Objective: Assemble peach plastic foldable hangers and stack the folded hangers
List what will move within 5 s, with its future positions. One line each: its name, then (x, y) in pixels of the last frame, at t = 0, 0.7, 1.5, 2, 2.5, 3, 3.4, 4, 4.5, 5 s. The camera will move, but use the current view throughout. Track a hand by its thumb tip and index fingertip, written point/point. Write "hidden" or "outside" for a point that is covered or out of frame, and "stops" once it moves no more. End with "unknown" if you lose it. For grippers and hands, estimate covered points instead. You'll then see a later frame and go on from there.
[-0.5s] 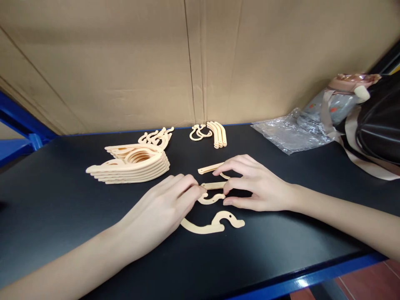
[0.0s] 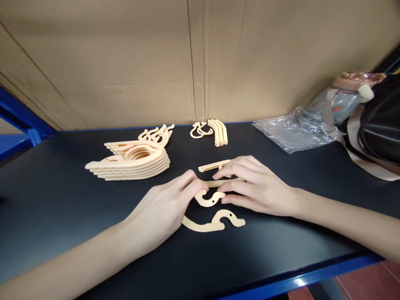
peach hanger frame with hook and two curved arms: (223, 175) (228, 174) (226, 176) (227, 175) (227, 176) (228, 178) (228, 177) (228, 179) stops
peach swan-shaped hanger arm piece: (201, 197) (197, 182) (194, 188) (195, 188) (196, 189) (200, 194) (201, 193) hidden hidden hidden
left hand: (188, 191)/(204, 193) (194, 184)/(188, 195) (208, 192)/(189, 197) (207, 190)/(187, 198) (209, 192)/(188, 199) (211, 198)/(189, 201) (208, 196)/(191, 197) (211, 196)/(192, 197) (208, 196)/(193, 198) (210, 199)/(195, 199)
right hand: (223, 200)/(219, 191) (225, 192)/(222, 182) (228, 195)/(220, 186) (228, 196)/(220, 186) (228, 196)/(221, 187) (227, 198)/(221, 191) (225, 196)/(220, 190) (220, 200)/(211, 184) stops

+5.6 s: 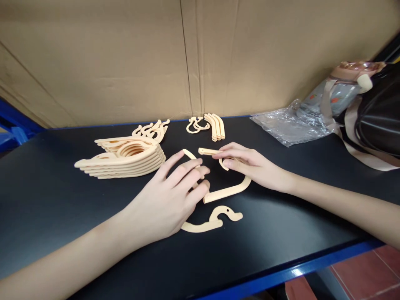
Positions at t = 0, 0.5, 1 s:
peach hanger frame with hook and two curved arms: (231, 173) (237, 171) (241, 172)
peach swan-shaped hanger arm piece: (198, 164) (212, 184) (207, 180)
left hand: (194, 191)/(204, 187) (184, 188)/(202, 193) (197, 210)/(204, 199)
right hand: (224, 164)/(211, 159) (231, 151)/(219, 142) (241, 147)/(222, 143)

